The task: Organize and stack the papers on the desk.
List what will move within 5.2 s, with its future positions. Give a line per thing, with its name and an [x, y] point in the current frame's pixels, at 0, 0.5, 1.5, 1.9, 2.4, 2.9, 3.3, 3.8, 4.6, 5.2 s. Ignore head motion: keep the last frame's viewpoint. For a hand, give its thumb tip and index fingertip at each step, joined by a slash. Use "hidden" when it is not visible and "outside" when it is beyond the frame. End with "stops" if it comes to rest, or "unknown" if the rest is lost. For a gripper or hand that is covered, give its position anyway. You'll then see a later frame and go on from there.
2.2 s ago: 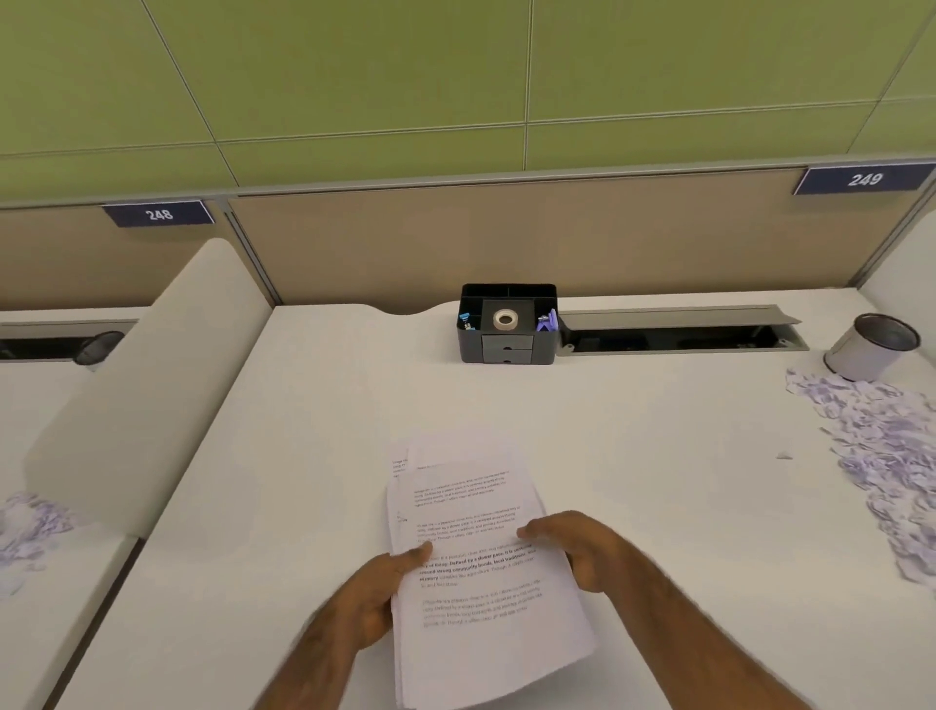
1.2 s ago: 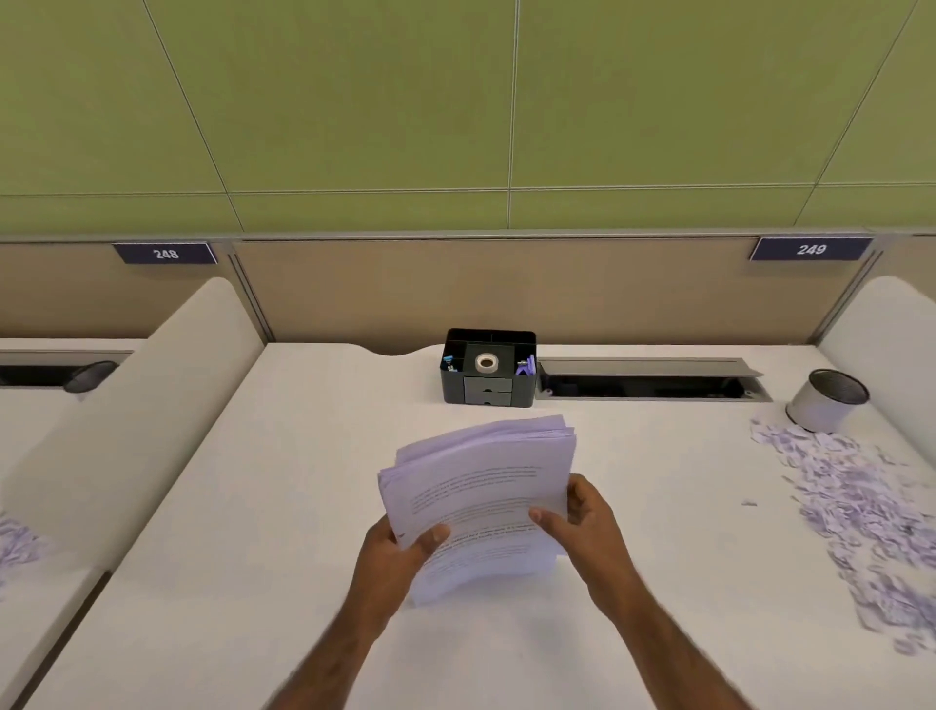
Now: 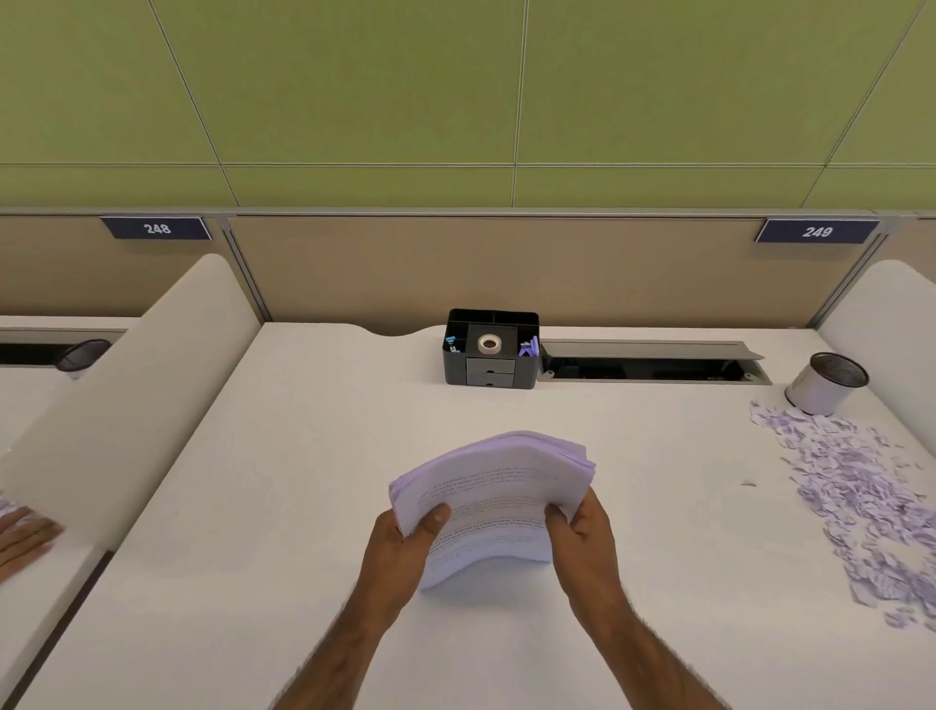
stack of printed papers: [493, 502] [491, 510] [497, 509] [490, 501] [490, 443] [493, 477] [520, 521] [519, 511] [521, 520] [518, 473]
left hand: [443, 505]/[446, 494] [444, 505]/[438, 469] [449, 509]/[444, 494] [448, 486]/[453, 475] [413, 442]/[413, 420] [426, 497]/[419, 487] [448, 532]/[447, 515] [448, 520]/[440, 504] [473, 475]/[487, 460] [470, 478]/[479, 463]
right hand: [552, 510]/[541, 474] [564, 488]/[586, 420] [555, 538]/[542, 510] [562, 508]/[558, 505] [534, 509]/[537, 473] [570, 507]/[567, 490] [606, 543]/[593, 509] [611, 535]/[594, 502] [563, 487]/[548, 499] [572, 498]/[560, 472]

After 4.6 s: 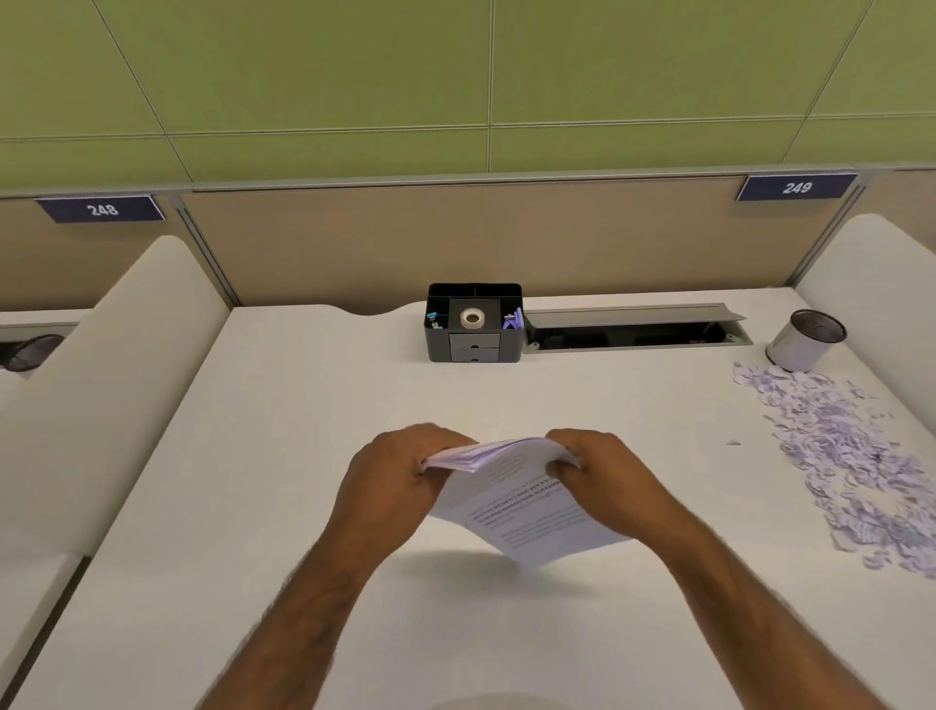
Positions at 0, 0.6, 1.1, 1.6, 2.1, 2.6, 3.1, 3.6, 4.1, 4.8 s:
stack of printed papers: [515, 498] [509, 448] [512, 487] [510, 487] [519, 489] [423, 491] [315, 449] [287, 386] [290, 364] [282, 368]
left hand: [464, 456]/[477, 440] [461, 459]/[469, 443] [476, 483]/[470, 456] [469, 496]/[469, 469] [469, 513]/[470, 495] [362, 493]/[364, 489] [236, 428]/[235, 422] [198, 359]/[213, 354] [218, 348]/[206, 338] [222, 353]/[199, 337]
right hand: [556, 461]/[542, 474] [566, 471]/[552, 446] [576, 498]/[560, 468] [581, 499]/[564, 472] [577, 519]/[560, 491] [466, 514]/[451, 499] [330, 451]/[325, 449] [290, 366]/[289, 368] [289, 345]/[285, 344] [295, 351]/[293, 360]

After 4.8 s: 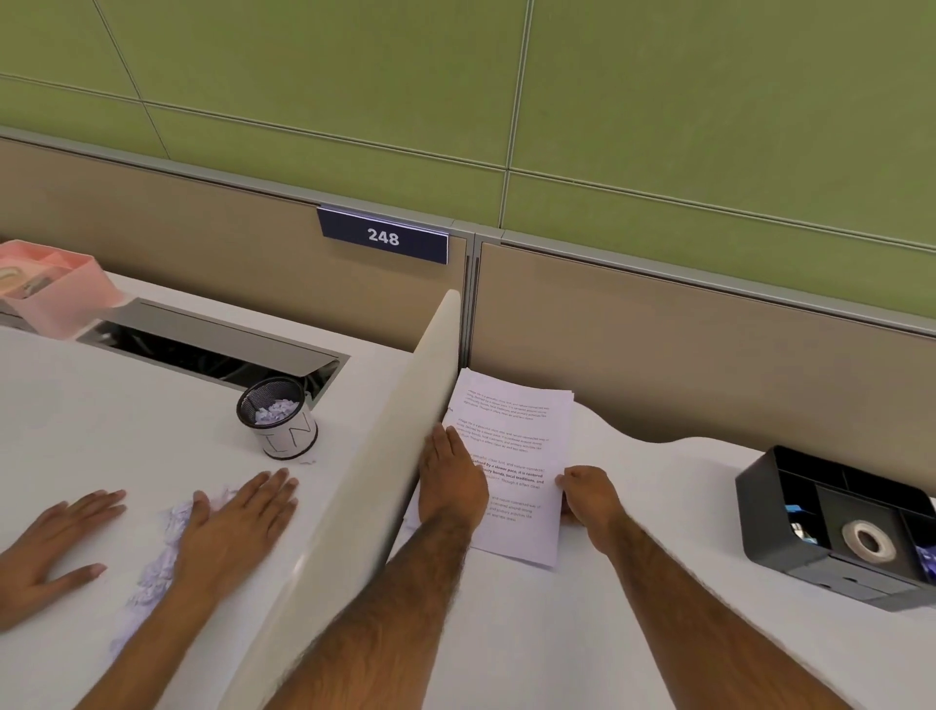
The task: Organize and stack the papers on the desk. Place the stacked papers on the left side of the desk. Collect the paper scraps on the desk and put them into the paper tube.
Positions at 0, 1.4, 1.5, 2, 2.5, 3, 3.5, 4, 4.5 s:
stack of printed papers: [500, 466] [481, 426] [481, 426] [481, 426] [481, 426] hidden hidden hidden hidden
left hand: [474, 461]/[446, 426] outside outside outside outside outside outside outside outside
right hand: [563, 484]/[555, 494] outside outside outside outside outside outside outside outside

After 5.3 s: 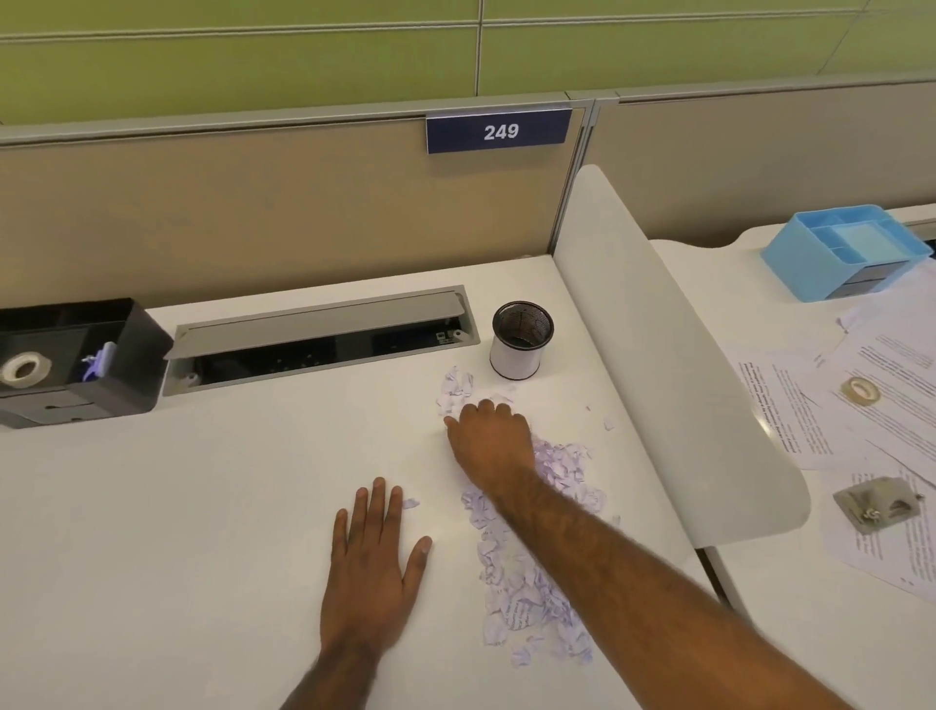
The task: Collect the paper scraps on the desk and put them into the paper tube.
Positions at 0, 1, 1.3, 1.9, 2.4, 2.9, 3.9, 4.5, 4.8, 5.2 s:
pile of paper scraps: [529, 534] [518, 544] [522, 536] [518, 531] [513, 532] [506, 534] [511, 536] [504, 530] stops
pinch of paper scraps: hidden hidden hidden hidden hidden hidden [493, 435] [534, 311] [541, 318] [536, 327]
left hand: [419, 539]/[393, 490] [416, 540]/[389, 489] [418, 541]/[392, 491] [419, 539]/[393, 490] [427, 545]/[399, 492] [465, 499]/[448, 461] [487, 426]/[492, 426] [530, 307]/[535, 308] [535, 319]/[534, 324] [534, 323]/[528, 330]
right hand: [455, 418]/[477, 417] [464, 435]/[493, 415] [523, 416]/[546, 399] [515, 489]/[534, 445] [578, 543]/[613, 503] [554, 493]/[573, 459] [555, 482]/[572, 441] stops

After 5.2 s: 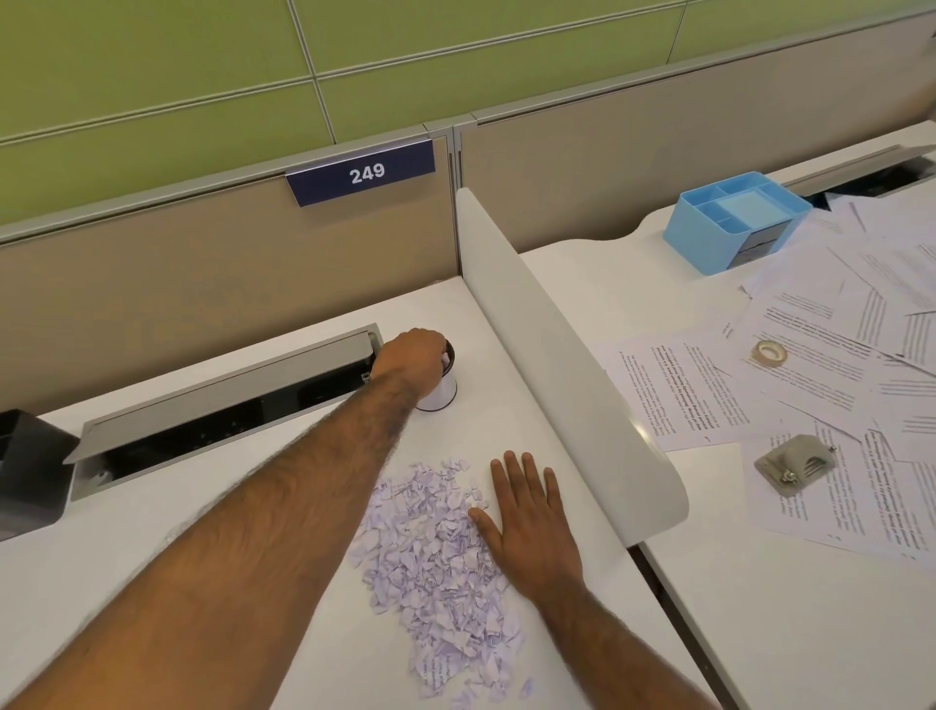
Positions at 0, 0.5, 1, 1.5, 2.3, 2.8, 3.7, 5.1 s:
pile of paper scraps: [439, 571] [439, 571] [439, 571] [427, 575] [426, 576] [426, 576] [426, 576] [422, 551]
pinch of paper scraps: hidden hidden hidden hidden [443, 459] [410, 357] [419, 374] [419, 374]
left hand: [434, 353]/[433, 359] [362, 454]/[363, 425] [313, 606]/[276, 567] [336, 613]/[321, 556] stops
right hand: [476, 509]/[498, 461] [478, 507]/[500, 462] [491, 540]/[515, 490] [464, 564]/[421, 512] [456, 455]/[454, 455] [417, 352]/[428, 344] [448, 411]/[444, 414] [484, 539]/[466, 505]

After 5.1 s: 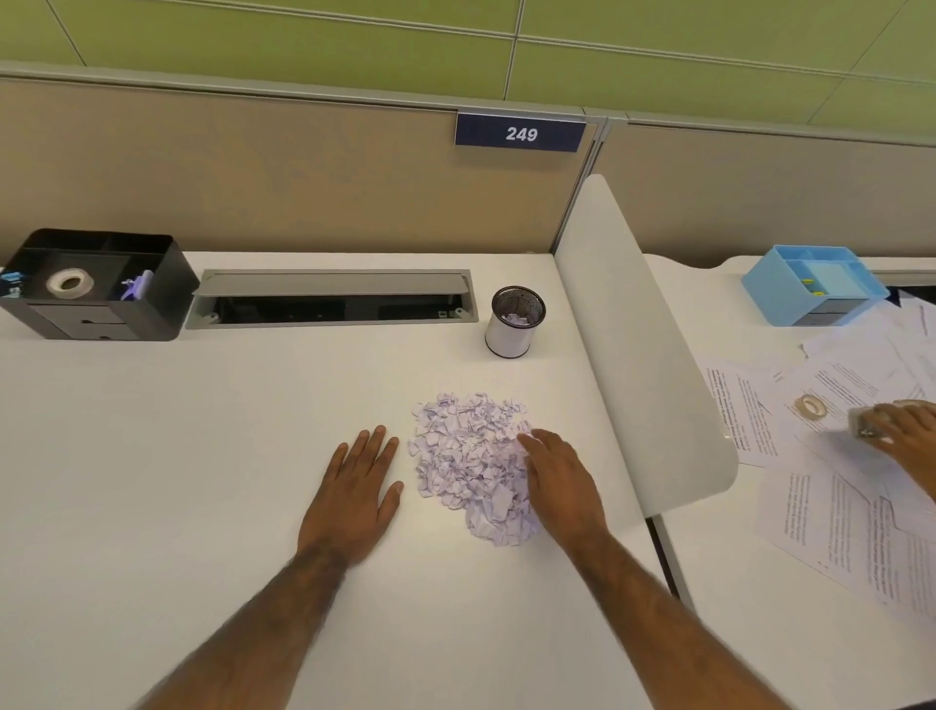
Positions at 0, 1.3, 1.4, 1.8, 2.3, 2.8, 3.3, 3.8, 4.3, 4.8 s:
pinch of paper scraps: hidden [502, 452] [506, 447] [541, 365] [514, 291] [514, 303] [514, 314] stops
right hand: [534, 468]/[524, 436] [517, 450]/[509, 453] [524, 437]/[514, 436] [550, 371]/[545, 368] [519, 287]/[525, 298] [514, 302]/[515, 298] [549, 332]/[541, 334] [490, 461]/[523, 423] [508, 433]/[494, 408] [504, 460]/[475, 419]

